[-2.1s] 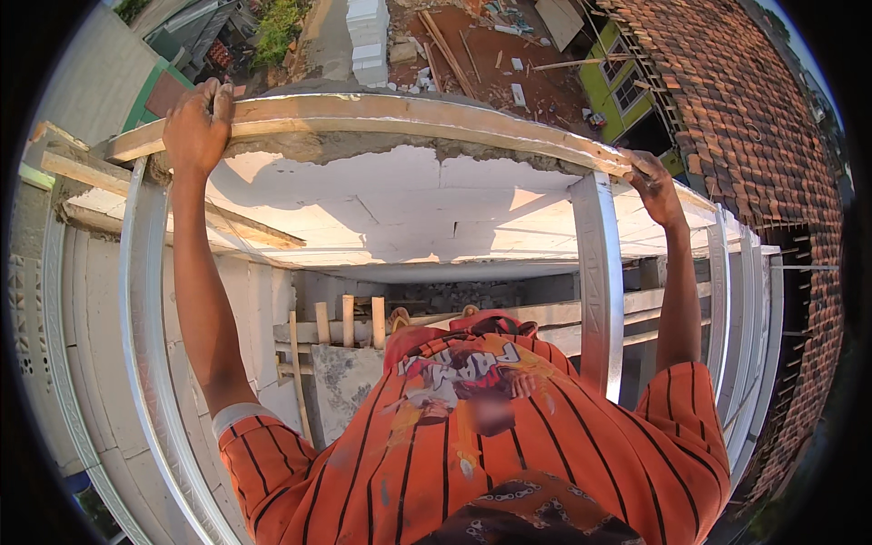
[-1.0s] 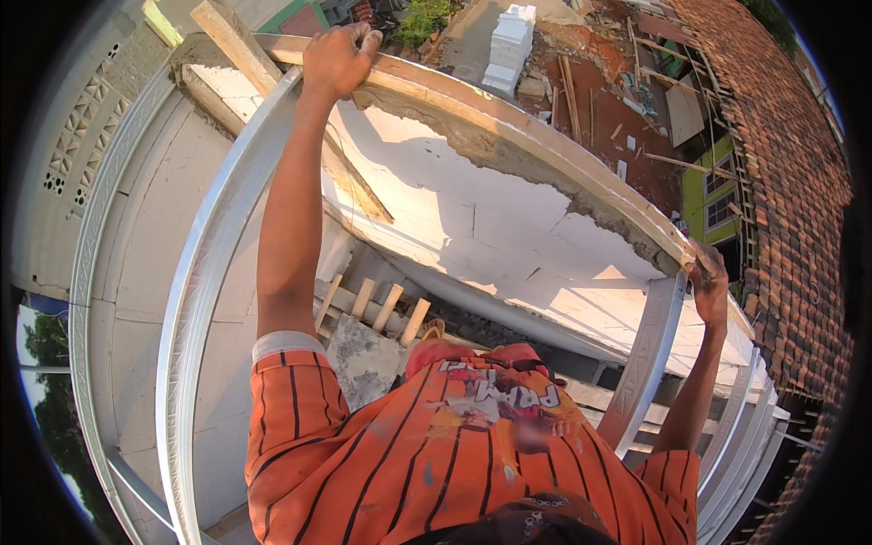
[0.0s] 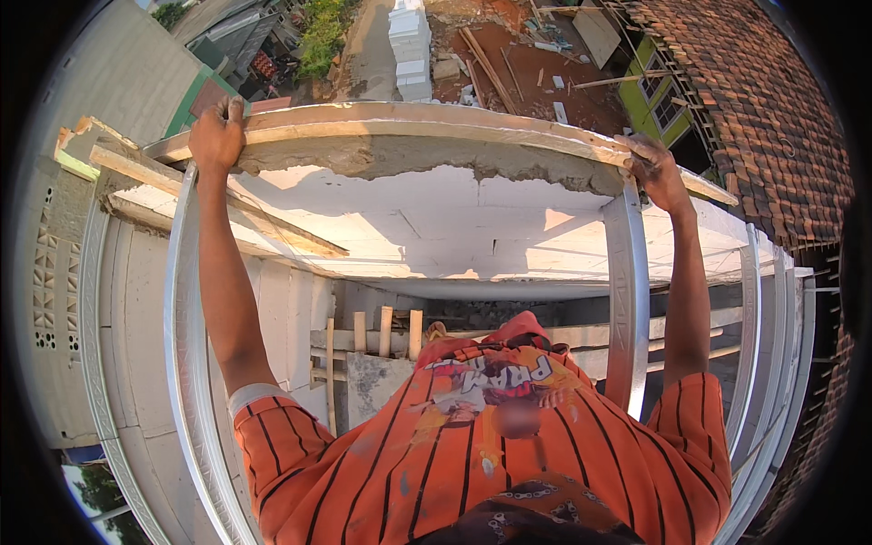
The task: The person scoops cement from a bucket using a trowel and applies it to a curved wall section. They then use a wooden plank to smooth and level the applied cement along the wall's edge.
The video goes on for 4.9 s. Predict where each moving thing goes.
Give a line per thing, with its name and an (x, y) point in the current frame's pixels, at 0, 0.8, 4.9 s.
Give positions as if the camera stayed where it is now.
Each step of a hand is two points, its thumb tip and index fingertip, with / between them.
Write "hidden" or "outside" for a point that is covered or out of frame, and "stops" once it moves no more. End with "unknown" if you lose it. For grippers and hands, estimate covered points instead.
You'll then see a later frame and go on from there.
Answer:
long wooden plank: (443, 123) (412, 116) (390, 202)
left hand: (246, 96)/(241, 105) (281, 86)/(274, 94) (103, 244)/(258, 60)
right hand: (636, 168)/(626, 144) (656, 188)/(649, 164) (485, 286)/(487, 260)

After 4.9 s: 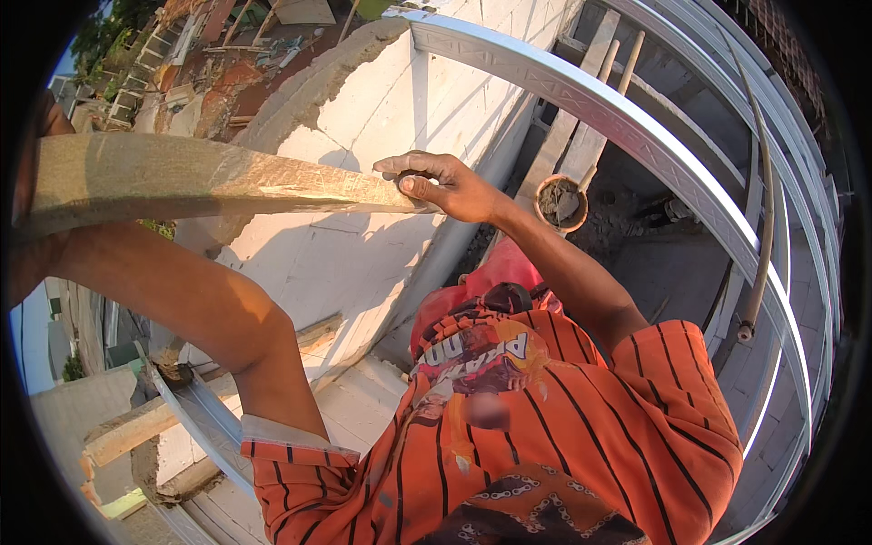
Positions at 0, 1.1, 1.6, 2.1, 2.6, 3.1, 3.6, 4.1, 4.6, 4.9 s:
long wooden plank: (225, 177) (363, 194) (350, 230) (218, 358) (232, 513) (259, 531) (253, 520) (196, 457) (205, 489) (219, 499)
wooden-handled trowel: (578, 191) (588, 189) (583, 202) (576, 219) (536, 210) (293, 297) (241, 301) (420, 186) (246, 59) (112, 331)
right hand: (410, 181)/(391, 170) (572, 187)/(576, 180) (557, 190)/(562, 188) (571, 213)/(563, 218) (506, 190)/(507, 199) (333, 315)/(336, 305) (274, 318)/(280, 318) (421, 185)/(416, 197) (260, 151)/(268, 131) (129, 294)/(135, 261)

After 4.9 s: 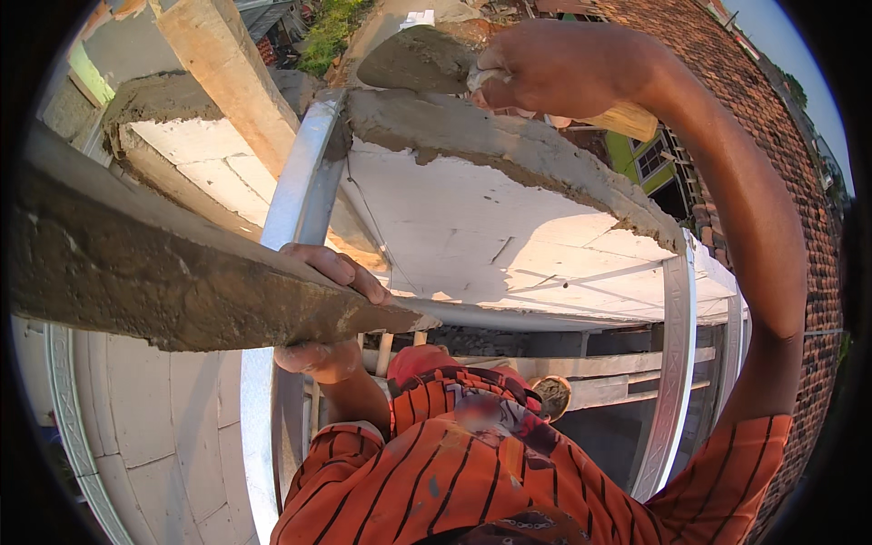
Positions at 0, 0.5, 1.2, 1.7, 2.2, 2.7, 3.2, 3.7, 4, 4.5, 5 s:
long wooden plank: (245, 293) (267, 287) (302, 297) (407, 257) (484, 243) (471, 271) (519, 248) (522, 235) (516, 241) (535, 232) (554, 200)
wooden-handled trowel: (456, 71) (582, 131) (704, 220) (783, 263) (629, 277) (560, 228) (605, 268) (622, 258) (590, 276) (586, 276) (686, 285)
left hand: (271, 377)/(320, 262) (263, 359)/(323, 266) (292, 352)/(339, 269) (386, 305)/(432, 240) (458, 288)/(504, 243) (438, 323)/(484, 257) (509, 296)/(521, 248) (509, 280)/(529, 255) (508, 282)/(523, 258) (535, 300)/(535, 273) (545, 304)/(540, 274)
right hand: (496, 97)/(512, 92) (619, 166)/(623, 147) (723, 244)/(725, 234) (771, 275)/(768, 269) (617, 297)/(603, 300) (558, 251)/(545, 252) (596, 280)/(580, 283) (613, 270)/(597, 272) (587, 286)/(571, 289) (585, 290)/(569, 294) (676, 309)/(681, 311)

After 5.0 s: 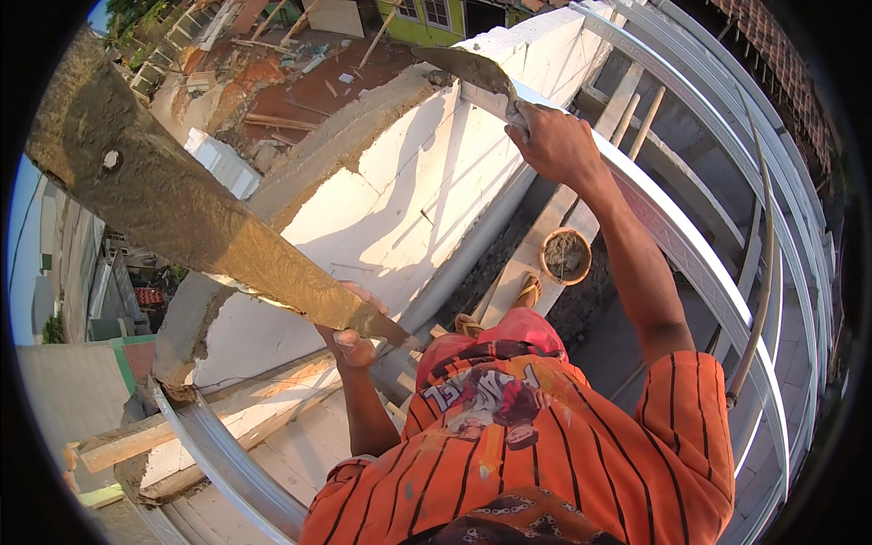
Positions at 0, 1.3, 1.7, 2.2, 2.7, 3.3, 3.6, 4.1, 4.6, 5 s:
long wooden plank: (266, 262) (276, 238) (290, 237) (302, 222) (368, 208) (346, 282) (381, 266) (379, 200) (572, 67) (648, 72)
wooden-handled trowel: (497, 93) (463, 62) (464, 61) (464, 46) (516, 222) (573, 319) (564, 293) (546, 289) (495, 236) (564, 179)
left hand: (340, 342)/(349, 288) (352, 320)/(371, 279) (357, 316)/(378, 278) (379, 324)/(387, 279) (423, 302)/(422, 292) (390, 292)/(379, 278) (395, 281)/(381, 253) (422, 257)/(415, 236) outside/(623, 12) unknown
right hand: (514, 125)/(527, 115) (483, 89)/(496, 87) (477, 91)/(490, 95) (473, 97)/(479, 93) (523, 263)/(533, 256) (558, 333)/(563, 335) (550, 309)/(555, 311) (538, 316)/(544, 313) (469, 307)/(482, 281) (493, 245)/(519, 204)

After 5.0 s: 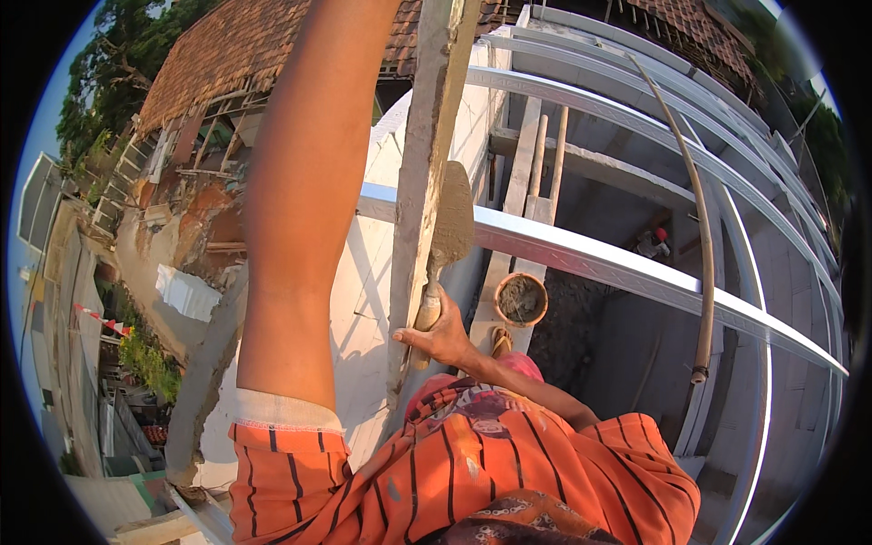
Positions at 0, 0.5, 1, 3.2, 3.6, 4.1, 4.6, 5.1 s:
long wooden plank: (429, 136) (504, 94) (542, 106) hidden hidden hidden hidden hidden
wooden-handled trowel: (441, 252) (567, 45) (588, 88) (573, 371) (564, 372) (521, 380) (509, 287) (529, 286)
left hand: outside (442, 297)/(406, 225) (484, 229)/(491, 184) (590, 210)/(619, 200) (518, 350)/(532, 333) (440, 327)/(437, 320) (397, 366)/(396, 363) (403, 367)/(398, 368)
right hand: (393, 334)/(411, 290) (513, 66)/(522, 61) (554, 90)/(559, 96) (547, 394)/(552, 398) (543, 388)/(545, 392) (531, 359)/(533, 358) (504, 306)/(505, 303) (528, 305)/(528, 302)

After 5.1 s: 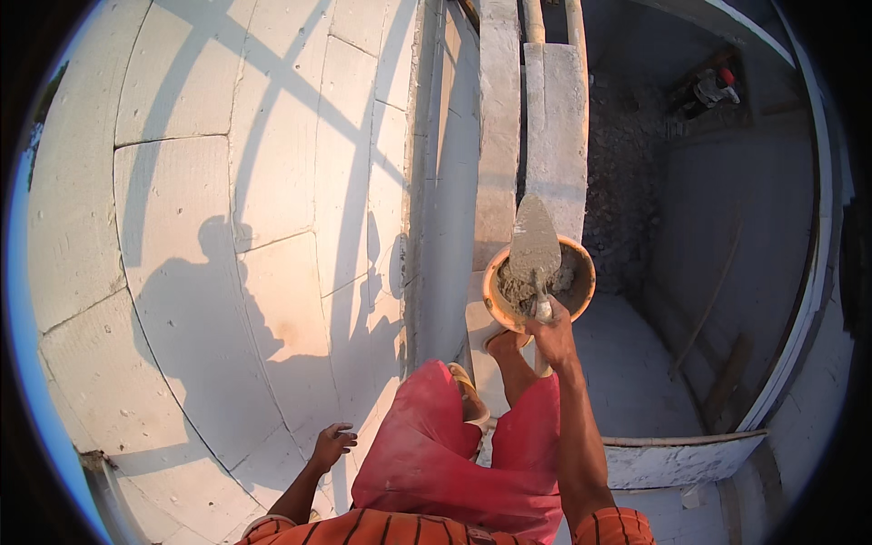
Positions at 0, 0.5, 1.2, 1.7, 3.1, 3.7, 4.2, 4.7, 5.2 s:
wooden-handled trowel: (537, 270) (584, 222) (536, 91) (407, 42) hidden hidden hidden hidden hidden
orange cement bucket: (540, 285) (543, 246) (458, 141) (272, 93) (33, 271) (70, 348) hidden hidden (38, 283)
left hand: (352, 435)/(353, 427) (380, 379)/(385, 371) (306, 196)/(322, 153) unknown
right hand: (534, 323)/(535, 311) (566, 282)/(572, 265) (531, 201)/(534, 172) (422, 199)/(423, 162) unknown

